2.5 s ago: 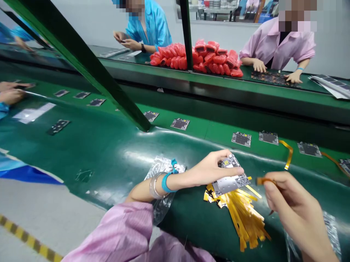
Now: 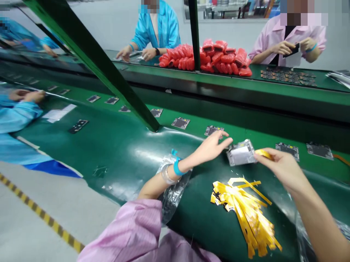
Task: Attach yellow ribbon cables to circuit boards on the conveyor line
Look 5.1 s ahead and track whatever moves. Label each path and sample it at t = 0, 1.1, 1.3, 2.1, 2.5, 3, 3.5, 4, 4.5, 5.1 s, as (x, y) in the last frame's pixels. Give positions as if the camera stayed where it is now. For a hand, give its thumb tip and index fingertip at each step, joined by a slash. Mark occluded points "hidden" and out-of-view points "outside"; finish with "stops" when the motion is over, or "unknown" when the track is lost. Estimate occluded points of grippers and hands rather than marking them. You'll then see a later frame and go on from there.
circuit board: (241, 154) outside stops
circuit board: (181, 123) (224, 144) (239, 174) (249, 186) (242, 184) (245, 188) (245, 190) (242, 182) (235, 137) (280, 138)
circuit board: (156, 113) (156, 113) (156, 113) (156, 113) (156, 113) (156, 113) (156, 113) (156, 113) (156, 113) (202, 125)
yellow ribbon cable: (266, 154) (279, 153) stops
yellow ribbon cable: hidden (241, 170) (274, 180) (277, 197) (274, 188) (274, 193) (276, 199) (265, 186) (259, 137) (306, 153)
left hand: (231, 139)/(228, 137) (228, 131)/(218, 133) (250, 165)/(231, 163) (256, 192)/(250, 184) (260, 181)/(241, 173) (259, 194)/(244, 181) (257, 197)/(254, 188) (255, 181)/(244, 183) (219, 126)/(217, 126) (202, 126)/(202, 124)
right hand: (253, 153)/(252, 154) (243, 172)/(240, 173) (259, 180)/(260, 175) (269, 191)/(262, 188) (270, 190)/(267, 193) (265, 194)/(264, 199) (260, 198)/(257, 203) (264, 184)/(249, 179) (248, 137)/(248, 136) (223, 186)/(223, 189)

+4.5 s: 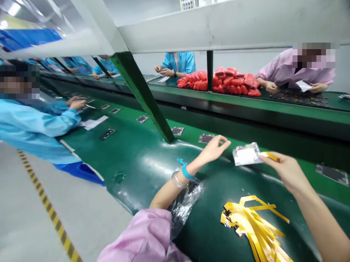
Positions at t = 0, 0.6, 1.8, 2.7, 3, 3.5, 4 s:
circuit board: (247, 154) (290, 158) stops
circuit board: (207, 138) (214, 140) (263, 194) (259, 198) (248, 174) (248, 183) (255, 201)
yellow ribbon cable: (270, 156) (317, 174) stops
yellow ribbon cable: hidden hidden (283, 202) (289, 210) (264, 198) (272, 197) (280, 211)
left hand: (230, 143)/(228, 143) (213, 141)/(213, 139) (262, 194)/(257, 185) (262, 207)/(260, 197) (251, 163)/(240, 164) (259, 178)/(247, 178) (268, 210)/(256, 205)
right hand: (259, 155)/(259, 154) (234, 205)/(234, 209) (273, 201)/(271, 198) (271, 204)/(271, 206) (258, 201)/(256, 194) (272, 198)/(267, 201) (277, 211)/(275, 216)

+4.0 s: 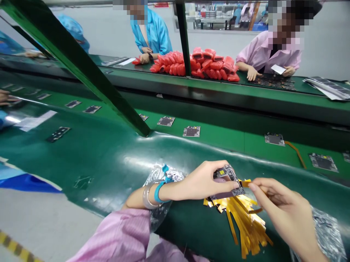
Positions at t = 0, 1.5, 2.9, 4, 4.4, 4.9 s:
circuit board: (226, 182) (223, 177) (266, 140) stops
circuit board: (166, 122) (166, 122) (231, 178) (231, 184) (230, 187) (229, 188)
yellow ribbon cable: (253, 186) (243, 177) (285, 154) stops
yellow ribbon cable: hidden hidden (255, 176) (261, 184) (258, 187) (259, 192)
left hand: (242, 187)/(232, 184) (234, 165)/(225, 173) (242, 180)/(230, 175) (244, 183)/(232, 176) (243, 189)/(235, 180) (243, 192)/(235, 182)
right hand: (250, 186)/(249, 190) (232, 178)/(232, 179) (249, 180)/(249, 179) (266, 183)/(254, 185) (250, 190)/(249, 196) (249, 194)/(247, 199)

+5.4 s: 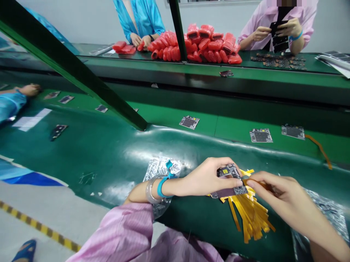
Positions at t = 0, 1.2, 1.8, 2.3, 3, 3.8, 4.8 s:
circuit board: (229, 182) (234, 124) stops
circuit board: (189, 122) (189, 122) (210, 128) (224, 129) (241, 174) (230, 185) (230, 186)
yellow ribbon cable: (259, 183) hidden (327, 148) stops
yellow ribbon cable: hidden hidden (213, 182) (258, 160) (285, 187) (257, 182) (262, 183)
right hand: (247, 185)/(245, 191) (234, 135)/(233, 133) (219, 179)/(222, 187) (254, 154)/(255, 150) (257, 172)/(252, 171) (256, 180)/(253, 183) (248, 182)/(244, 186)

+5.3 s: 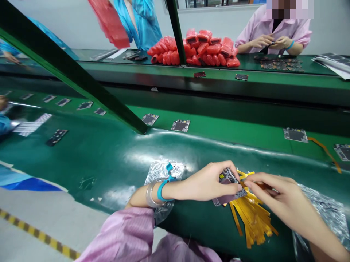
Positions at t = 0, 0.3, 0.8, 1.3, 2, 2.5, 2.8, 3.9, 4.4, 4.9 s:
circuit board: (229, 187) (226, 187) (223, 181) (243, 126) stops
circuit board: (150, 119) (150, 119) (150, 119) (150, 119) (158, 121) (227, 186) (232, 184) (229, 190) (227, 188) (218, 181)
yellow ribbon cable: (259, 186) (248, 179) (244, 175) (266, 139) stops
yellow ribbon cable: hidden hidden hidden hidden (217, 184) (266, 178) (262, 187) (261, 190) (257, 186) (243, 177)
left hand: (245, 190)/(237, 182) (244, 178)/(229, 181) (240, 162)/(229, 169) (178, 122)/(182, 114) (172, 121)/(169, 119) (245, 174)/(224, 167) (248, 186)/(229, 179) (246, 191)/(242, 181) (245, 190)/(239, 182) (238, 163)/(231, 167)
right hand: (245, 184)/(242, 188) (246, 182)/(239, 185) (236, 176)/(235, 174) (265, 121)/(267, 120) (219, 179)/(222, 185) (252, 175)/(253, 173) (254, 182)/(249, 181) (250, 188)/(248, 195) (244, 186)/(243, 194) (235, 174)/(231, 173)

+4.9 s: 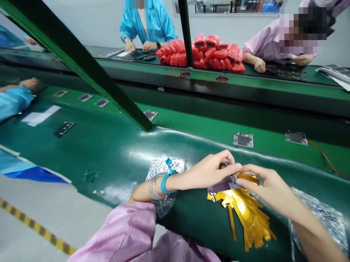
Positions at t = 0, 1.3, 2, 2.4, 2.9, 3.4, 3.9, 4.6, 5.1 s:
circuit board: (224, 179) (242, 128) stops
circuit board: (150, 115) (150, 115) (170, 119) (179, 120) (252, 166) (255, 183) (240, 182) (239, 187) (236, 187)
yellow ribbon cable: (248, 178) (265, 141) stops
yellow ribbon cable: hidden (223, 184) (242, 191) (254, 188) (274, 173) (274, 188) (263, 184) (262, 188) (261, 193)
left hand: (242, 164)/(234, 168) (224, 144)/(223, 145) (176, 115)/(171, 112) (183, 114)/(179, 113) (244, 173)/(225, 158) (248, 186)/(252, 177) (250, 172)/(239, 170) (249, 191)/(242, 184) (247, 194)/(245, 187)
right hand: (237, 175)/(233, 174) (222, 181)/(220, 187) (245, 195)/(236, 194) (250, 182)/(243, 179) (260, 172)/(261, 173) (267, 185)/(260, 181) (260, 185)/(258, 187) (255, 189)/(251, 194) (253, 193)/(248, 198)

